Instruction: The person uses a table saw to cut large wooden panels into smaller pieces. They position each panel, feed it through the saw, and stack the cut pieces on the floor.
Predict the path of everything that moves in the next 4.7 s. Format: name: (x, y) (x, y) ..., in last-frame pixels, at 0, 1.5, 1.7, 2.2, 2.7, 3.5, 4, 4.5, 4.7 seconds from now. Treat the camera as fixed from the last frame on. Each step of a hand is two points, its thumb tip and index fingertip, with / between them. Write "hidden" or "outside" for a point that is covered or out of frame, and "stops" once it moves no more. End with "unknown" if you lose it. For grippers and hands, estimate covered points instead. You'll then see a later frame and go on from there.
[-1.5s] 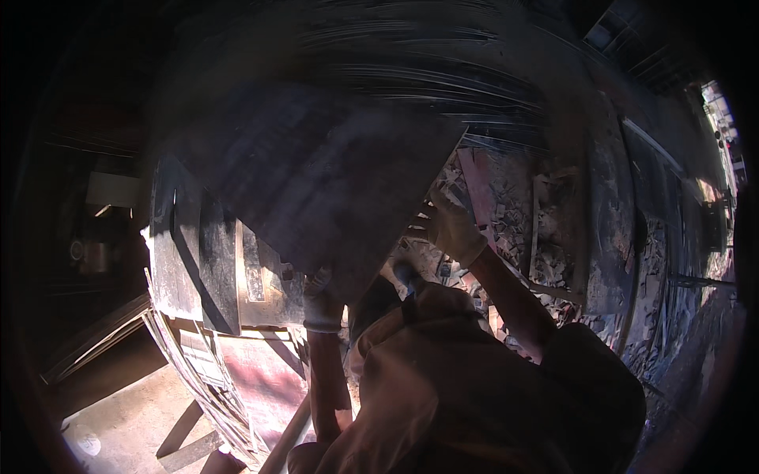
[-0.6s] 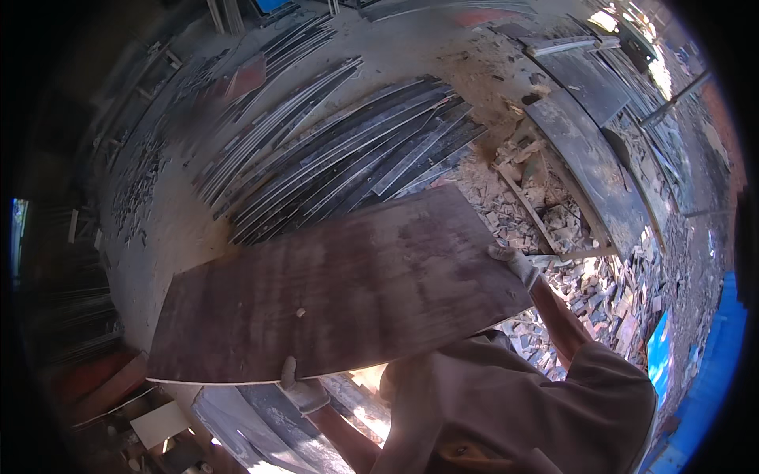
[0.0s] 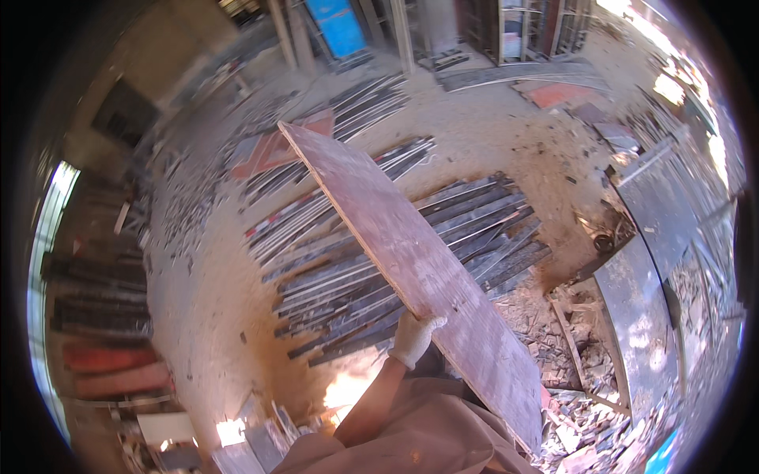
large brown plywood panel: (421, 267) (663, 188) (669, 187) (669, 199) (653, 203) (652, 202) (662, 213) (667, 223) (667, 225)
metal sliding saw table with fence: (664, 213) (664, 213) (664, 213) (664, 213) (664, 213) (664, 213) (653, 159) (660, 175) (660, 177)
left hand: (444, 319)/(440, 311) (686, 180)/(681, 171) (698, 171)/(699, 162) (701, 208)/(701, 211) (683, 228)/(681, 230) (672, 220)/(679, 231) (647, 171)/(651, 180) (656, 187)/(660, 194) (657, 188)/(660, 195)
right hand: (553, 361)/(543, 356) (623, 278)/(614, 294) (635, 280)/(623, 301) (642, 270)/(631, 288) (597, 230)/(588, 242) (599, 193)/(593, 206) (600, 205)/(601, 224) (603, 227)/(608, 242) (603, 228)/(608, 242)

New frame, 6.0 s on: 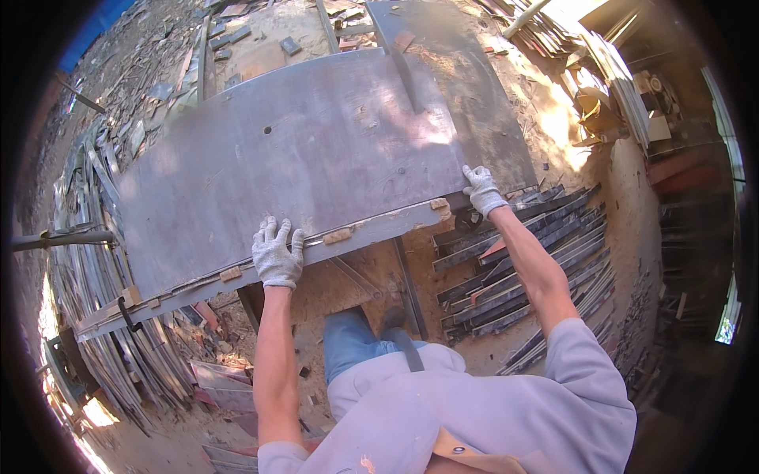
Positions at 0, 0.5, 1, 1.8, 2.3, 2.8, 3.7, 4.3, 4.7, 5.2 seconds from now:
large brown plywood panel: (291, 160) (283, 141) (277, 128) (272, 114) (269, 112) (271, 119) (285, 123) (288, 257) stops
metal sliding saw table with fence: (314, 249) (303, 213) (296, 190) (290, 170) (287, 179) (295, 187) (308, 203) (342, 354) (332, 405) (332, 405)
narrow plywood strip: hidden hidden hidden hidden (430, 80) (428, 84) (478, 170) (476, 302) (345, 425) (359, 438)
left hand: (299, 233)/(284, 221) (288, 197)/(275, 189) (281, 176)/(269, 169) (275, 154)/(264, 150) (276, 158)/(266, 155) (280, 167)/(269, 164) (282, 190)/(272, 185) (346, 345)/(323, 330) (349, 444)/(344, 415) outside/(378, 455)
right hand: (466, 190)/(464, 166) (459, 164)/(456, 139) (454, 145)/(450, 122) (448, 129)/(445, 106) (448, 131)/(453, 114) (449, 137)/(450, 126) (500, 224)/(493, 219) (513, 341)/(504, 347) (436, 422)/(436, 413) (441, 398)/(434, 396)

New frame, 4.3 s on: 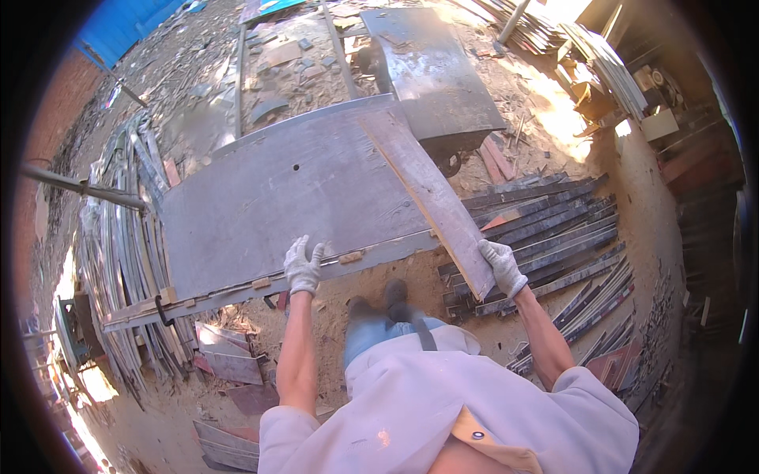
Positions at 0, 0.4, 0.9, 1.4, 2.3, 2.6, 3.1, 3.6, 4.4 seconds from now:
metal sliding saw table with fence: (320, 270) (295, 299) (295, 299) (295, 299) (326, 257) (315, 215) (307, 178) (298, 136) (298, 114)
narrow plywood strip: (433, 199) (301, 316) (315, 343) (425, 231) (434, 205) (419, 166) (402, 138) (388, 103) (413, 92)
left hand: (320, 249)/(304, 241) (299, 335)/(303, 309) (310, 372)/(324, 350) (334, 250)/(321, 242) (382, 226)/(368, 214) (367, 188)/(344, 177) (355, 153)/(335, 144) (344, 116)/(326, 108) (338, 96)/(323, 92)
right hand: (478, 242)/(472, 255) (399, 333)/(397, 318) (413, 321)/(403, 314) (497, 213)/(496, 195) (487, 199)/(493, 181) (472, 163)/(479, 149) (456, 136)/(463, 124) (440, 100)/(448, 92) (435, 85)/(441, 79)

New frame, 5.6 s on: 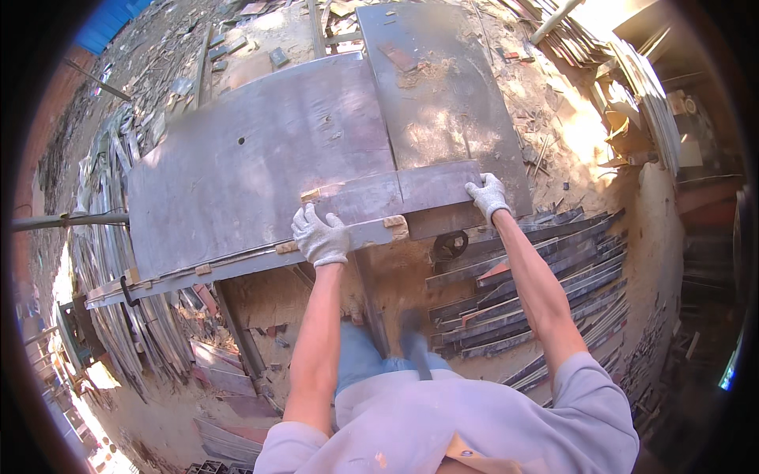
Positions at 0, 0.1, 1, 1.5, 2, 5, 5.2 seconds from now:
large brown plywood panel: (259, 166) (259, 166) (259, 166) (259, 166) (341, 297) (594, 283) (595, 286)
metal sliding saw table with fence: (267, 260) (267, 258) (263, 276) (342, 365) stops
narrow plywood strip: (439, 185) (440, 183) (468, 213) (387, 332) (593, 441) hidden hidden
short plywood piece: (356, 199) (357, 196) (360, 207) (382, 336) (589, 443) hidden hidden
left hand: (330, 219)/(309, 206) (328, 213)/(309, 200) (334, 222)/(301, 209) (353, 326)/(332, 320) (407, 352)/(402, 338) (539, 304)/(546, 296) (519, 312)/(533, 300)
right hand: (465, 186)/(474, 181) (466, 181)/(475, 177) (500, 228)/(498, 225) (423, 338)/(430, 323) (571, 448)/(570, 447) (629, 365)/(625, 358) (638, 362)/(633, 354)

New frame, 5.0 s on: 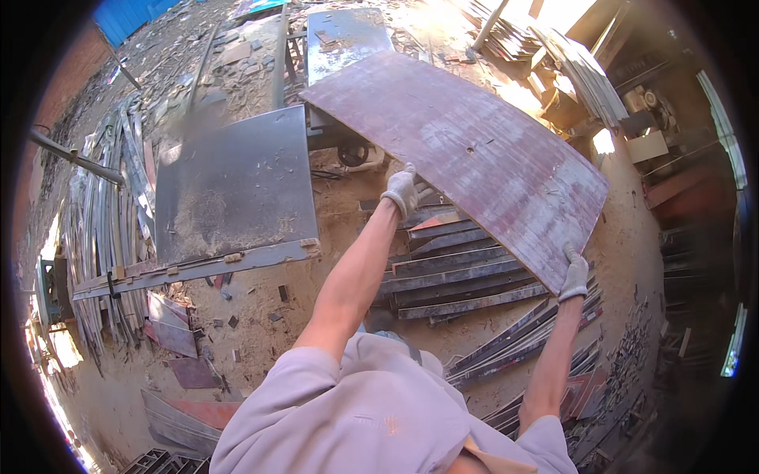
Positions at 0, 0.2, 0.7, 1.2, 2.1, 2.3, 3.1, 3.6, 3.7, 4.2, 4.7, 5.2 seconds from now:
large brown plywood panel: (474, 148) (476, 150) (472, 143) (474, 128) (465, 132) (461, 119) (440, 109) (438, 125) (410, 123) (433, 169) (590, 159) (477, 193)
left hand: (409, 161)/(424, 164) (385, 160)/(406, 162) (407, 164)/(410, 153) (416, 156)/(413, 130) (409, 133)/(412, 137) (406, 123)/(409, 126) (374, 101)/(378, 103) (359, 113)/(361, 119) (325, 109)/(327, 116) (392, 135)/(390, 136) (495, 145)/(532, 141) (391, 192)/(367, 179)
right hand: (566, 242)/(561, 242) (574, 230)/(569, 231) (577, 230)/(570, 232) (593, 218)/(584, 218) (571, 209)/(563, 216) (569, 187)/(560, 193) (534, 171)/(529, 178) (508, 202)/(510, 205) (489, 204)/(495, 206) (499, 321)/(485, 331) (674, 293)/(657, 242) (565, 296)/(565, 289)

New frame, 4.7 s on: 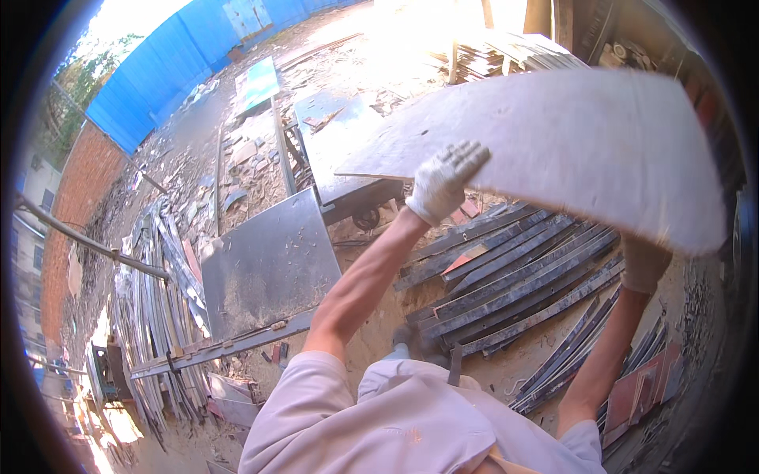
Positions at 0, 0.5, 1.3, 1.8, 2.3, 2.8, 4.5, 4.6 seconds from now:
large brown plywood panel: (557, 142) (480, 216) (441, 145) (447, 165) (466, 213) (533, 362) hidden hidden
left hand: (460, 169)/(486, 151) (406, 240)/(384, 233) (402, 164)/(406, 170) (393, 174)/(398, 180) (363, 206)/(381, 212) (513, 344)/(513, 345) (473, 319)/(466, 318) (469, 316)/(463, 315)
right hand: (682, 225)/(642, 184) (591, 285)/(592, 278) (561, 162)/(560, 167) (546, 207)/(548, 211) (523, 281)/(528, 287) (497, 467)/(487, 471) (559, 368)/(557, 367) (558, 363)/(556, 362)

